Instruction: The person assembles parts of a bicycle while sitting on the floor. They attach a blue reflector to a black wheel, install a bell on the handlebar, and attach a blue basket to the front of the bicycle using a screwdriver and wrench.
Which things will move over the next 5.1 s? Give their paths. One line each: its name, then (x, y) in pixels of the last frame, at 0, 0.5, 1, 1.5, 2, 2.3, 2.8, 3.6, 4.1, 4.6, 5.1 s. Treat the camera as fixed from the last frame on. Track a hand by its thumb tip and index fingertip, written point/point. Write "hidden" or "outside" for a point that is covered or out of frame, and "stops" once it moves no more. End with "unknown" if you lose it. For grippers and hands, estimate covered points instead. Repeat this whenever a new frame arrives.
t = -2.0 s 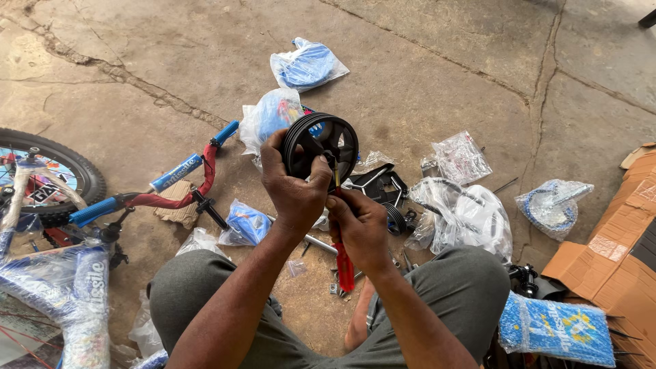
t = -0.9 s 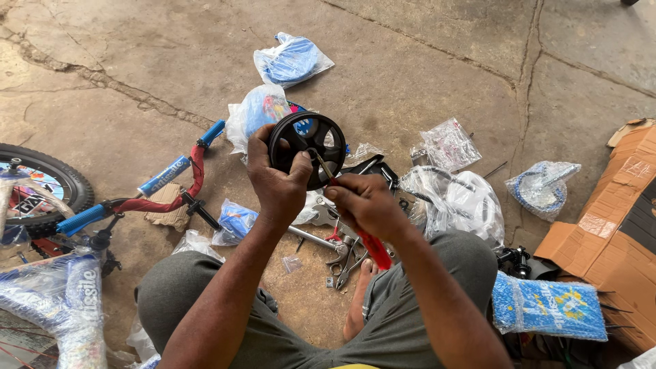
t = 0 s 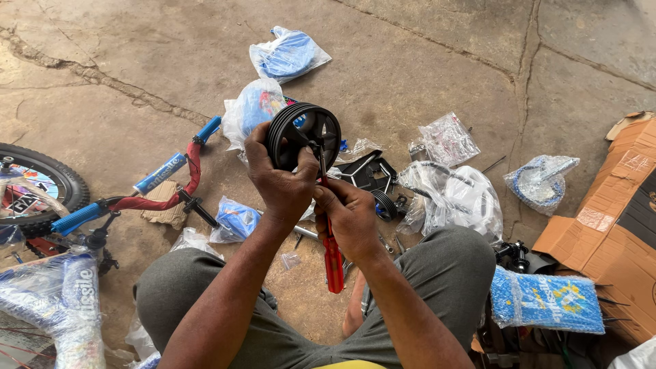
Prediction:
black training wheel: (304, 140) (303, 144) (309, 147) (306, 147) (307, 147) (305, 145) (305, 146) (281, 139) (291, 181) (288, 198) (286, 177)
red-handled screwdriver: (330, 236) (334, 236) (343, 222) (332, 236) (331, 238) (321, 242) (333, 237) (325, 220) (309, 269) stops
blue star-shaped hub cap: (343, 146) (343, 146) (343, 146) (343, 146) (343, 146) (343, 146) (343, 146) (343, 146) (343, 146) (340, 146) (366, 108)
left hand: (303, 151)/(272, 124) (300, 152)/(270, 124) (305, 155)/(281, 125) (302, 154)/(276, 126) (304, 153)/(277, 126) (302, 152)/(274, 126) (302, 152)/(275, 125) (277, 138)/(257, 120) (277, 175)/(267, 166) (256, 184)/(262, 182) (269, 167)/(263, 162)
right hand: (317, 191)/(308, 191) (315, 189)/(311, 202) (325, 191)/(318, 195) (319, 195)/(312, 201) (319, 194)/(311, 200) (315, 195)/(304, 200) (317, 193)/(309, 199) (312, 185)/(311, 197) (342, 164)/(346, 166) (338, 161)/(348, 150) (364, 116)/(361, 101)

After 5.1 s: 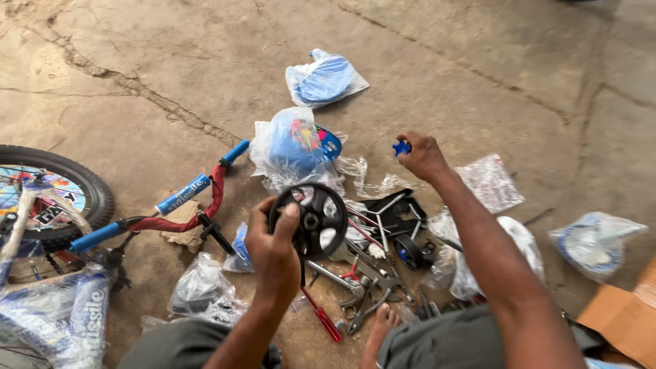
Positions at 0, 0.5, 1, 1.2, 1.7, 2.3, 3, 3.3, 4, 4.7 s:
black training wheel: (309, 221) hidden outside (321, 327) (341, 301) (325, 302) hidden hidden hidden hidden
blue star-shaped hub cap: (402, 149) (368, 233) (359, 224) (364, 221) (361, 217) (341, 229) (341, 237) (340, 237) (353, 241) (359, 238)
left hand: (292, 210)/(286, 201) (329, 199)/(315, 188) (316, 196)/(311, 189) (320, 194)/(316, 188) (328, 201)/(325, 195) (318, 196)/(316, 189) (320, 197)/(317, 184) (322, 197)/(318, 184) (342, 207)/(328, 184) (366, 223)/(326, 189)
right hand: (398, 150)/(396, 134) (374, 216)/(374, 191) (365, 213)/(364, 185) (369, 209)/(366, 186) (359, 201)/(365, 194) (345, 221)/(346, 209) (346, 231)/(351, 218) (347, 230)/(352, 216) (355, 228)/(379, 169) (345, 228)/(351, 180)

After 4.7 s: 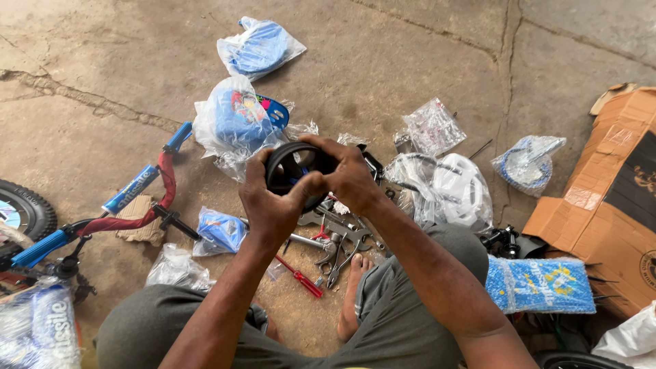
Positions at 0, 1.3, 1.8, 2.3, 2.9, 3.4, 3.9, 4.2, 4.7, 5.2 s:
black training wheel: (298, 176) (307, 165) (375, 121) (409, 162) (466, 177) (499, 182) stops
blue star-shaped hub cap: (301, 176) (306, 167) (373, 123) (405, 163) (457, 178) hidden hidden hidden hidden hidden
small clear bag of blue parts: (220, 231) (220, 231) (220, 231) (220, 231) (220, 231) (220, 231) (242, 183) (257, 150) (308, 167) (320, 180)
left hand: (318, 176)/(274, 151) (226, 130)/(227, 135) (305, 177)/(284, 165) (334, 185)/(315, 168) (332, 181)/(315, 166) (173, 141)/(168, 145) (170, 137)/(170, 147) (231, 140)/(186, 131) (298, 169)/(286, 147) (302, 159)/(303, 168)
right hand: (300, 185)/(300, 140) (316, 160)/(320, 139) (390, 118)/(401, 95) (414, 156)/(427, 140) (470, 169)/(487, 159) (276, 223)/(280, 206) (245, 197)/(240, 202) (318, 163)/(311, 162) (343, 161)/(343, 144) (352, 154)/(348, 140)

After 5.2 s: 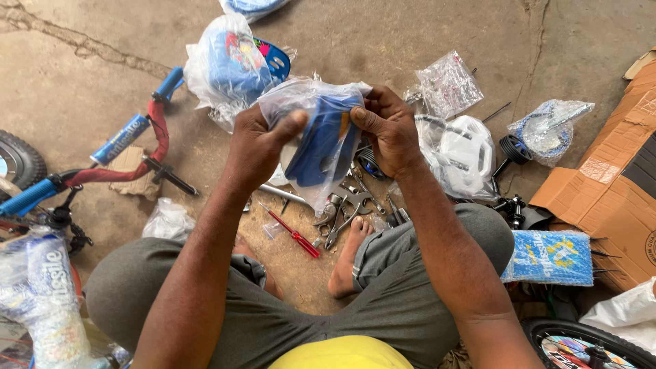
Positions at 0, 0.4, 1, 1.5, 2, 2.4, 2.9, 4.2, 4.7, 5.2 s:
red-handled screwdriver: (292, 232) (292, 232) (292, 232) (292, 232) (301, 220) (332, 198) (388, 158) (275, 225) stops
small clear bag of blue parts: (320, 138) (320, 137) (308, 158) (286, 133) (301, 142) (286, 151) (287, 160) (287, 158) (284, 145) (312, 148)
left hand: (302, 113)/(303, 124) (293, 117)/(294, 119) (317, 149)/(309, 115) (275, 127)/(271, 109) (312, 120)/(305, 118) (284, 124)/(286, 116) (301, 130)/(286, 138) (283, 110)/(278, 129) (275, 99)/(286, 111) (306, 128)/(301, 127)
right hand: (358, 110)/(355, 94) (356, 104)/(355, 91) (321, 122)/(317, 120) (293, 215)/(299, 208) (284, 185)/(285, 183) (342, 116)/(346, 121) (313, 142)/(328, 142) (288, 144)/(290, 138) (298, 131)/(302, 128) (323, 136)/(327, 119)

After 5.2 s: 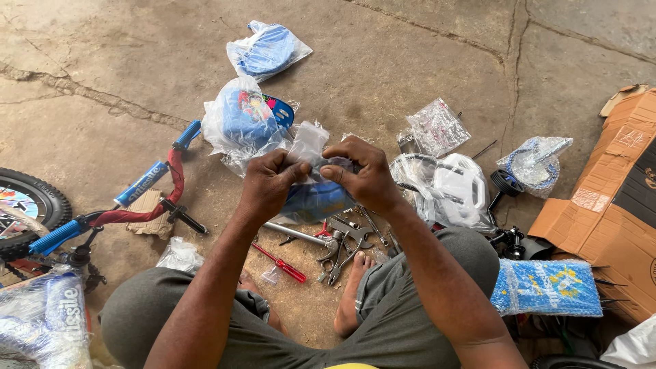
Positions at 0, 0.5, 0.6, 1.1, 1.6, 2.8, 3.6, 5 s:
small clear bag of blue parts: (313, 182) (310, 186) (310, 186) (295, 209) (282, 201) (205, 213) stops
small round black cap: hidden hidden hidden hidden hidden (319, 185) (307, 184) (337, 150)
red handlebar with blue grips: (164, 205) (164, 205) (164, 205) (164, 205) (164, 205) (168, 207) (167, 145) (226, 131)
left hand: (308, 168)/(304, 168) (303, 168)/(298, 173) (306, 171)/(301, 173) (304, 202)/(300, 183) (289, 192)/(295, 192) (177, 199)/(169, 204) (178, 152)/(193, 140) (195, 129)/(252, 118)
right hand: (323, 174)/(326, 158) (322, 184)/(317, 160) (320, 192)/(317, 163) (318, 205)/(315, 191) (307, 192)/(304, 181) (320, 173)/(314, 179) (301, 192)/(301, 176) (344, 155)/(338, 134)

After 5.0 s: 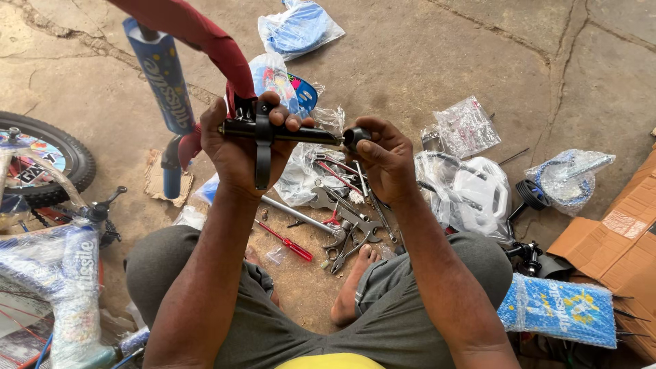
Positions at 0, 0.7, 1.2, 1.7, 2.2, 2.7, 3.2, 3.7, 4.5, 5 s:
small round black cap: (356, 138) (344, 146) hidden hidden hidden hidden hidden hidden hidden hidden
red handlebar with blue grips: (242, 106) (251, 117) (283, 128) (235, 141) (185, 179) (195, 169) (186, 161) (180, 161) stops
crumpled clear bag of dark parts: (191, 218) (191, 218) (191, 218) (191, 218) (191, 218) (191, 218) (191, 218) (191, 218) (191, 218) (192, 233)
left hand: (213, 100)/(271, 95) (240, 110)/(284, 106) (289, 127)/(318, 113) (260, 126)/(269, 131) (206, 169)/(201, 176) (210, 157)/(215, 167) (186, 132)/(183, 138) (286, 149)/(275, 125) (227, 229)/(227, 226) (213, 248)/(195, 238)
right hand: (362, 144)/(359, 122) (344, 154)/(345, 130) (323, 166)/(327, 136) (328, 174)/(329, 154) (319, 202)/(318, 185) (325, 213)/(323, 196) (314, 207)/(311, 190) (338, 154)/(342, 139) (289, 188)/(293, 175) (281, 197)/(282, 182)

